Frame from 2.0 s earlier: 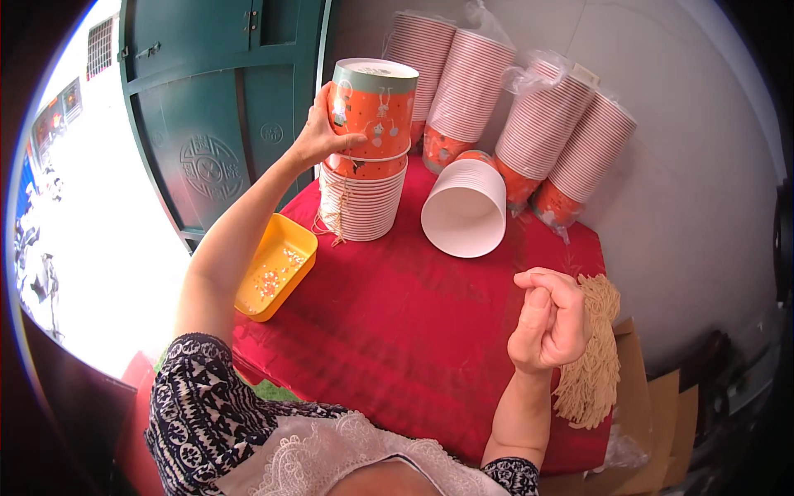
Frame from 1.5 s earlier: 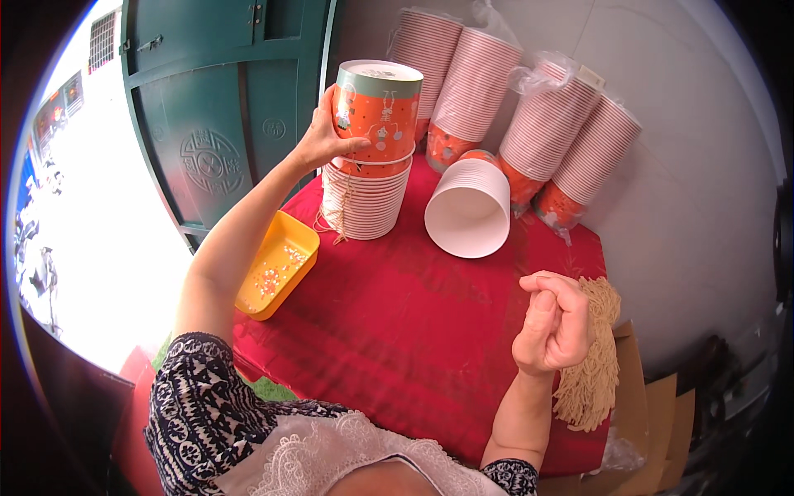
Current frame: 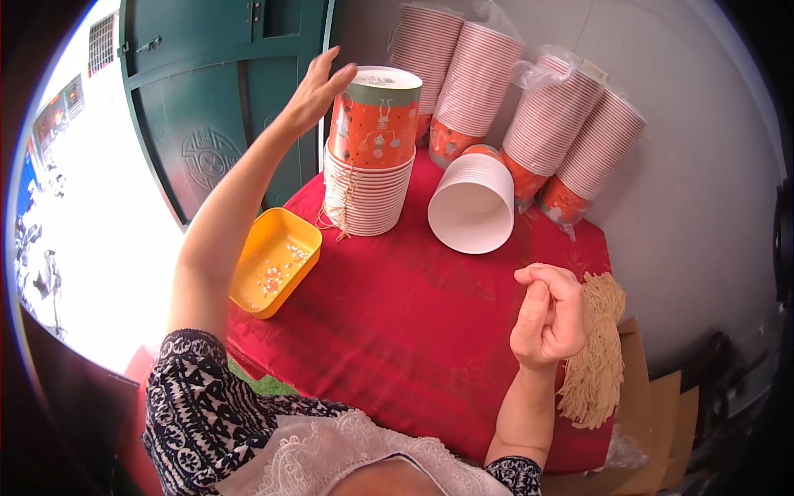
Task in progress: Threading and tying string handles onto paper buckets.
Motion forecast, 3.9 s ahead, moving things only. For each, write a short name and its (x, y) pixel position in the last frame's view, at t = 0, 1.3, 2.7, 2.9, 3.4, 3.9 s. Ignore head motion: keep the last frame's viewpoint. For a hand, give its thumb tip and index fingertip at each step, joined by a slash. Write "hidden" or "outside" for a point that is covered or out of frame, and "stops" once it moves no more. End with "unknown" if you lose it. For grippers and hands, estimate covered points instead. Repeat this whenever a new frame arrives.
orange paper bucket with green band: (470, 216) (470, 216) (469, 218) (470, 220) (477, 226) (481, 232)
left hand: (357, 76)/(337, 54) (414, 72)/(414, 60) (430, 227)/(427, 227) (430, 228)/(428, 225) (427, 239)/(436, 228) (430, 242)/(442, 232)
right hand: (537, 277)/(535, 269) (521, 234)/(522, 239) (494, 254)/(498, 252) (495, 254)/(498, 253) (497, 257)/(497, 267) (496, 262)/(499, 261)

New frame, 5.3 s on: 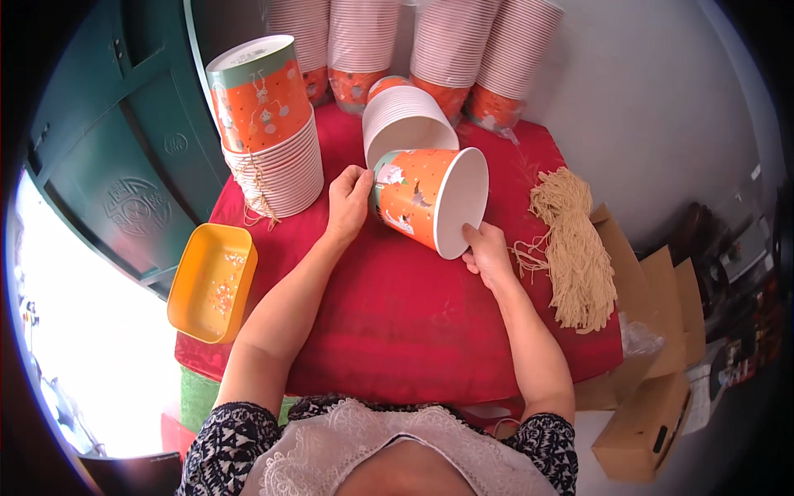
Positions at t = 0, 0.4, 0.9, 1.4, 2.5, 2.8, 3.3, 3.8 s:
orange paper bucket with green band: (429, 201) (416, 230) (408, 233) (390, 231) (394, 229) (390, 228) (389, 230) (402, 229)
left hand: (369, 171)/(370, 183) (352, 189)/(356, 200) (345, 242)/(342, 239) (340, 246)/(333, 248) (369, 279)/(363, 272) (380, 292)/(377, 284) (386, 295)/(382, 286) (388, 295)/(382, 284)
right hand: (465, 225)/(458, 231) (469, 221)/(463, 220) (489, 221)/(466, 225) (427, 278)/(426, 273) (416, 285)/(418, 269) (410, 288)/(413, 269) (405, 295)/(407, 275) (397, 301)/(398, 283)

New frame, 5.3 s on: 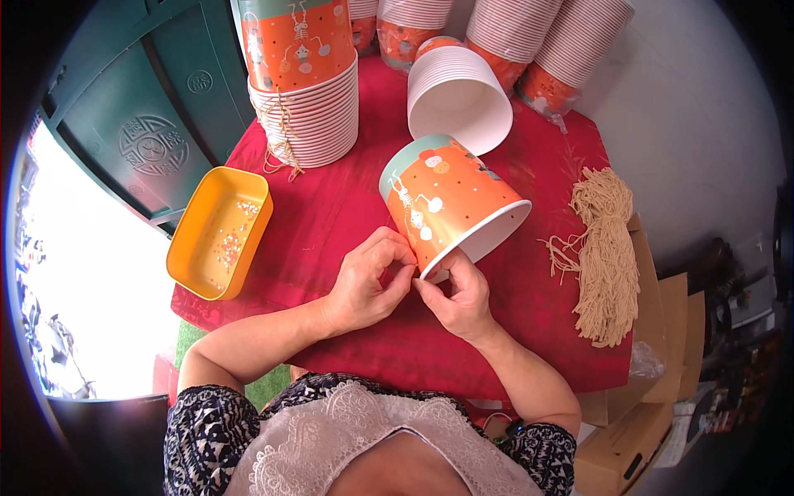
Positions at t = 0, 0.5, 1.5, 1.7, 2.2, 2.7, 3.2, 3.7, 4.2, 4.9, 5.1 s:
piece of tan string: hidden hidden hidden hidden hidden hidden (565, 265) (580, 237) (578, 237) (527, 273) (521, 275)
left hand: (410, 270)/(408, 263) (406, 266)/(405, 260) (299, 219)/(314, 174) (378, 242)/(406, 204) (380, 220)/(404, 200) (377, 226)/(401, 218) (419, 297)/(406, 297) (418, 296)/(404, 297) (421, 294)/(406, 296) (432, 281)/(428, 311) (433, 285)/(423, 311)
right hand: (416, 282)/(426, 269) (416, 280)/(427, 266) (414, 277)/(423, 268) (442, 270)/(447, 264) (550, 241)/(550, 235) (542, 233)/(543, 232) (475, 276)/(482, 279) (537, 261)/(539, 257) (533, 262)/(538, 261) (453, 295)/(461, 295) (442, 295)/(454, 298)

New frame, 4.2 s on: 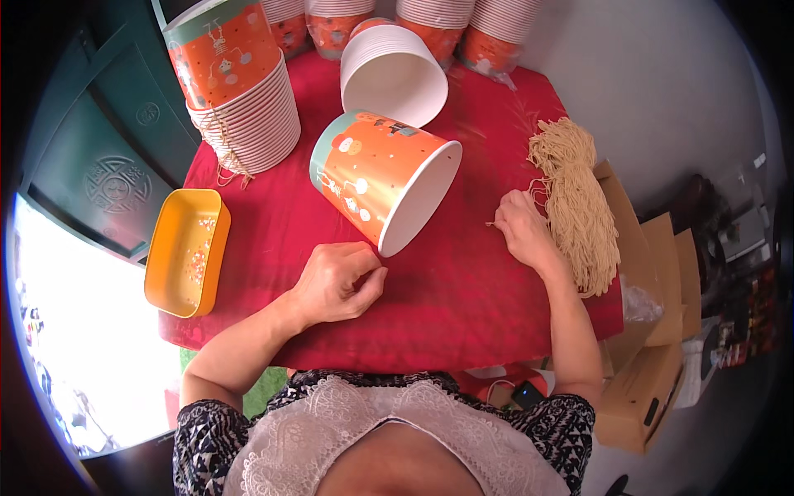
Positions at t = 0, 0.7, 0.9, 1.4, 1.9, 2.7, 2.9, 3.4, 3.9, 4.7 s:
orange paper bucket with green band: (385, 177) (385, 177) (385, 177) (385, 177) (385, 177) (386, 175) (378, 174) (368, 199) stops
piece of tan string: (537, 188) (477, 232) (471, 235) (482, 248) (485, 248) (492, 252) (501, 252) (508, 253) (501, 257) (496, 259)
left hand: (380, 273)/(365, 278) (388, 258)/(391, 289) (390, 262)/(387, 290) (389, 270)/(387, 282) (386, 273)/(380, 273) (351, 226)/(346, 218) (348, 229)/(343, 226) (356, 257)/(360, 245) (384, 230)/(396, 218) (384, 241)/(411, 231)
right hand: (497, 223)/(502, 220) (412, 269)/(419, 267) (401, 270)/(412, 271) (401, 276)/(407, 278) (401, 273)/(407, 279) (401, 287)/(408, 289) (415, 282)/(426, 285) (416, 269)/(432, 280) (413, 268)/(429, 280) (412, 274)/(424, 281)

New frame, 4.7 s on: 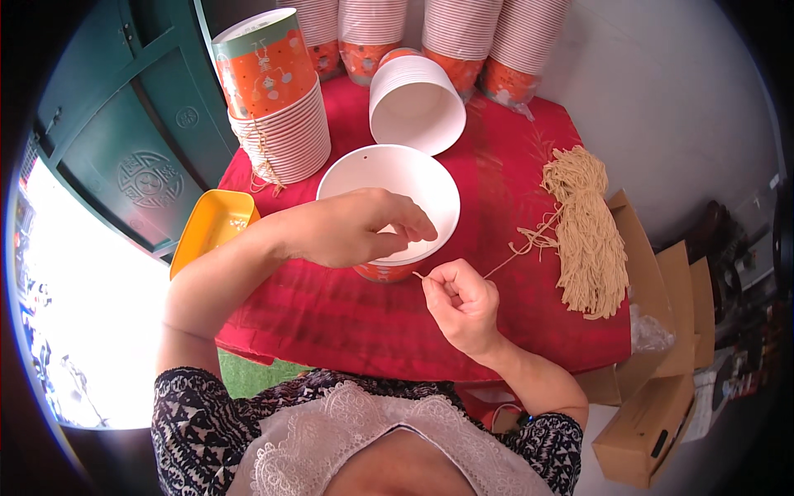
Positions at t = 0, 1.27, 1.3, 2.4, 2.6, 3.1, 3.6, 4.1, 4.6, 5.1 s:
orange paper bucket with green band: (388, 211) (388, 211) (388, 211) (389, 209) (381, 212) (365, 193) stops
piece of tan string: (500, 265) (505, 270) (506, 270) (505, 264) (506, 264) (503, 268) (501, 270) (498, 274) (498, 274) (479, 244)
left hand: (402, 247)/(427, 241) (404, 260)/(415, 246) (401, 253)/(415, 237) (406, 257)/(412, 257) (411, 269)/(410, 269) (391, 243)/(388, 239) (386, 248)/(384, 246) (394, 238)/(394, 242) (397, 233)/(396, 237) (399, 242)/(400, 243)
right hand: (426, 282)/(436, 289) (427, 289)/(434, 297) (430, 287)/(436, 295) (423, 263)/(428, 275) (435, 260)/(432, 281) (412, 234)/(406, 247) (405, 238)/(420, 247) (406, 242)/(421, 257) (408, 245)/(422, 262) (406, 254)/(411, 256)

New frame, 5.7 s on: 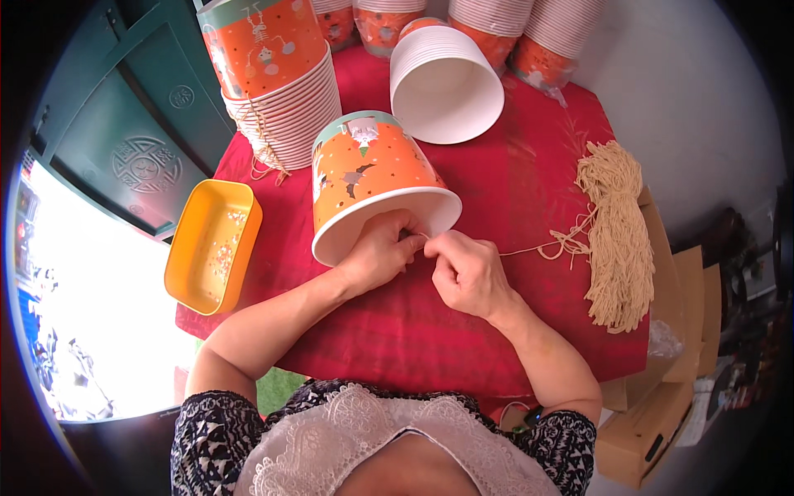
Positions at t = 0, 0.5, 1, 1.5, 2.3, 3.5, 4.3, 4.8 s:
piece of tan string: (514, 253) (517, 252) (513, 251) (510, 254) (481, 289) (437, 306) stops
right hand: (442, 257)/(438, 253) (444, 242)/(436, 222) (433, 236)/(434, 230) (436, 245)/(440, 243) (400, 329)/(392, 321) (437, 233)/(430, 217) (437, 233)/(432, 230) (432, 238)/(434, 232)

